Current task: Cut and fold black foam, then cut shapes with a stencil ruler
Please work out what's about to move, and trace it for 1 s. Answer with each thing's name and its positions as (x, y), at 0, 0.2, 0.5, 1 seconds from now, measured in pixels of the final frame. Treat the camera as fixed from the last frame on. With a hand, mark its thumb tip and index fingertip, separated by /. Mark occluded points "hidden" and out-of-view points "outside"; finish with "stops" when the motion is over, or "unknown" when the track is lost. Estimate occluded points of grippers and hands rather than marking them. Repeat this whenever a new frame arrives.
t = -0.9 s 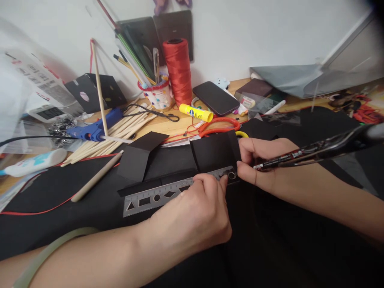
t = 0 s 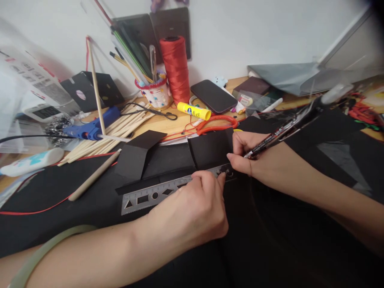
black patterned pen: (291, 128) (296, 129) (303, 136) (305, 141)

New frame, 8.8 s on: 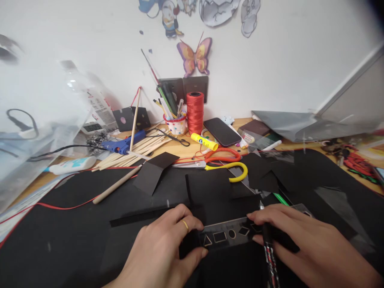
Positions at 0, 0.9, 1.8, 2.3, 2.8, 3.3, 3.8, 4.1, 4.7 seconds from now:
clear stencil ruler: (253, 228) (255, 230) (255, 229) (254, 233) (256, 231) (257, 232) (258, 232) stops
black patterned pen: (268, 246) (295, 211) (285, 240) (278, 245) (281, 244) (273, 231) (271, 216) (262, 210) (282, 192)
right hand: (268, 234)/(251, 221) (236, 193)/(235, 226) (210, 228)/(225, 239) (209, 235)/(221, 246) (211, 228)/(222, 238) (210, 228)/(221, 236) (214, 229)/(224, 237) (209, 232)/(220, 239) (218, 203)/(233, 215)

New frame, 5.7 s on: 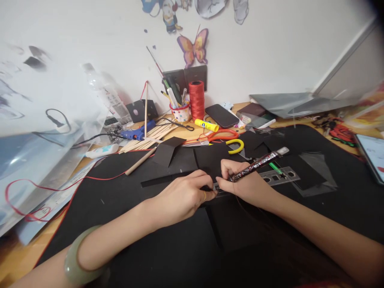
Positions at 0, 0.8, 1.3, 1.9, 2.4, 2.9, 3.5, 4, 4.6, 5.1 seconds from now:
black patterned pen: (255, 166) (262, 174) (262, 171) (246, 161) (279, 159) (274, 159) (277, 168) (278, 168) (275, 163) (304, 191)
left hand: (209, 196)/(215, 200) (206, 197)/(217, 197) (208, 196)/(216, 197) (210, 196)/(215, 199) (210, 197)/(214, 200) (224, 195)/(227, 191) stops
right hand: (219, 180)/(230, 181) (226, 182)/(234, 182) (228, 180)/(235, 180) (218, 184)/(227, 183) (232, 175)/(244, 177) (233, 175)/(245, 177) (232, 180)/(243, 182) (230, 179)/(241, 181) (232, 174)/(245, 177) (263, 183)/(258, 165)

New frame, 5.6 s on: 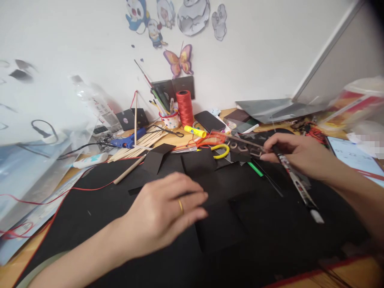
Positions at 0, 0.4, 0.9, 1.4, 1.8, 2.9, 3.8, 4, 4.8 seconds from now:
clear stencil ruler: (247, 144) (253, 134) (247, 139) (230, 167) (217, 189) (218, 185) (225, 183) (223, 184) (220, 184)
black patterned pen: (295, 180) (300, 169) (291, 168) (269, 190) (252, 207) (234, 203) (269, 195) (248, 196) (240, 199)
large cross-shaped black foam sheet: (206, 194) (206, 198) (195, 201) (176, 207) (181, 208) hidden (181, 201) stops
left hand: (203, 215)/(209, 199) (199, 265)/(213, 241) outside/(194, 257) outside/(176, 277) (197, 257)/(207, 239) unknown
right hand: (259, 156)/(265, 154) (264, 146)/(270, 142) (258, 151)/(263, 144) unknown

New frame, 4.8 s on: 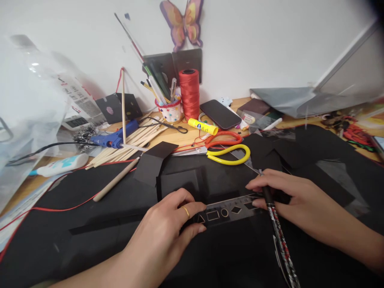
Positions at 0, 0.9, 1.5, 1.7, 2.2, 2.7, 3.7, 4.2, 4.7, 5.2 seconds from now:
black patterned pen: (277, 230) (335, 177) (283, 181) (287, 200) (281, 209) (279, 206) (289, 211) (286, 200) (292, 185) (292, 187)
left hand: (200, 221)/(210, 210) (203, 221)/(211, 214) (203, 224)/(211, 213) (204, 224)/(213, 212) (203, 223)/(209, 218) (204, 223)/(211, 216) (204, 226)/(209, 218) stops
right hand: (256, 198)/(249, 190) (281, 170)/(260, 173) (219, 197)/(234, 199) (216, 204)/(232, 211) (210, 208)/(223, 215) (210, 212)/(224, 218) (221, 201)/(233, 211) (222, 205)/(235, 214) (215, 198)/(231, 206) (225, 197)/(239, 206)

